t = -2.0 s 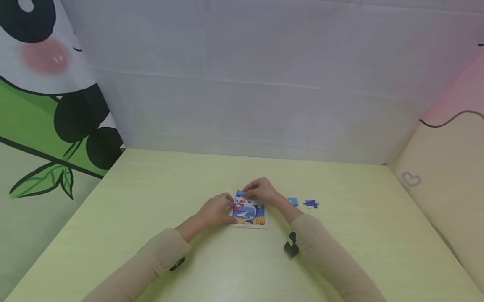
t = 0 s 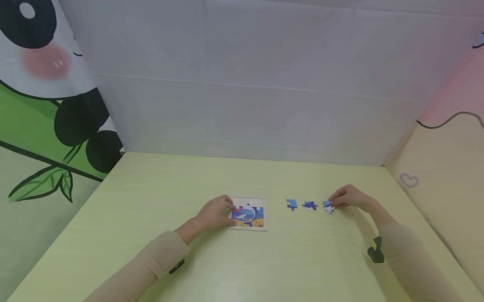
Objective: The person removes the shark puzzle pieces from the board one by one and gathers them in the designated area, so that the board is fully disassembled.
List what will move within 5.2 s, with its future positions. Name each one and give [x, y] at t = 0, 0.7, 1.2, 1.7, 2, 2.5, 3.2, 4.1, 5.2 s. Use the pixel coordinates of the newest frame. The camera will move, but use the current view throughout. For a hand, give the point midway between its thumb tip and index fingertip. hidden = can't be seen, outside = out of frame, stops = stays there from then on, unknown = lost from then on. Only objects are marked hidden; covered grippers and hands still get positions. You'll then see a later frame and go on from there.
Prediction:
right hand: [323, 202] [321, 203] [319, 199] [299, 192] [279, 194] [256, 207] stops

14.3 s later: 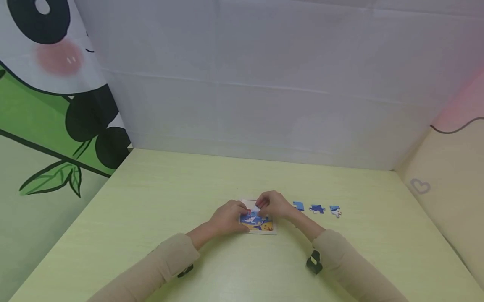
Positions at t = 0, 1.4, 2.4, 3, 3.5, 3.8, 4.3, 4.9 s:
blue and white shark-body puzzle piece: [256, 216] [277, 207] [319, 222] [322, 224] stops
right hand: [250, 210] [271, 203] [312, 216] [313, 220] [312, 219] [301, 211] [268, 206] [244, 212]

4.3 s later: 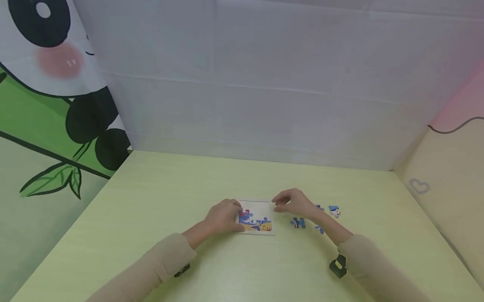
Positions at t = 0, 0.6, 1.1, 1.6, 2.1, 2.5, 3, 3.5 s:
right hand: [267, 206] [244, 212] [241, 213] [241, 212] [243, 211] [242, 212] [247, 209] unknown

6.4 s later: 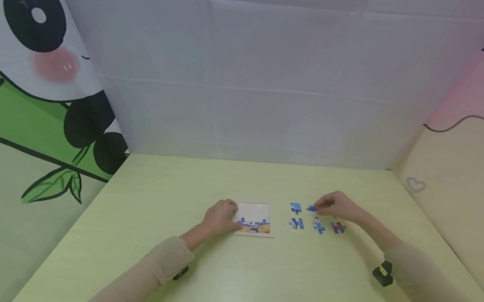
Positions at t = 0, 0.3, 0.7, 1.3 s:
right hand: [307, 209] [284, 211] [260, 218] unknown

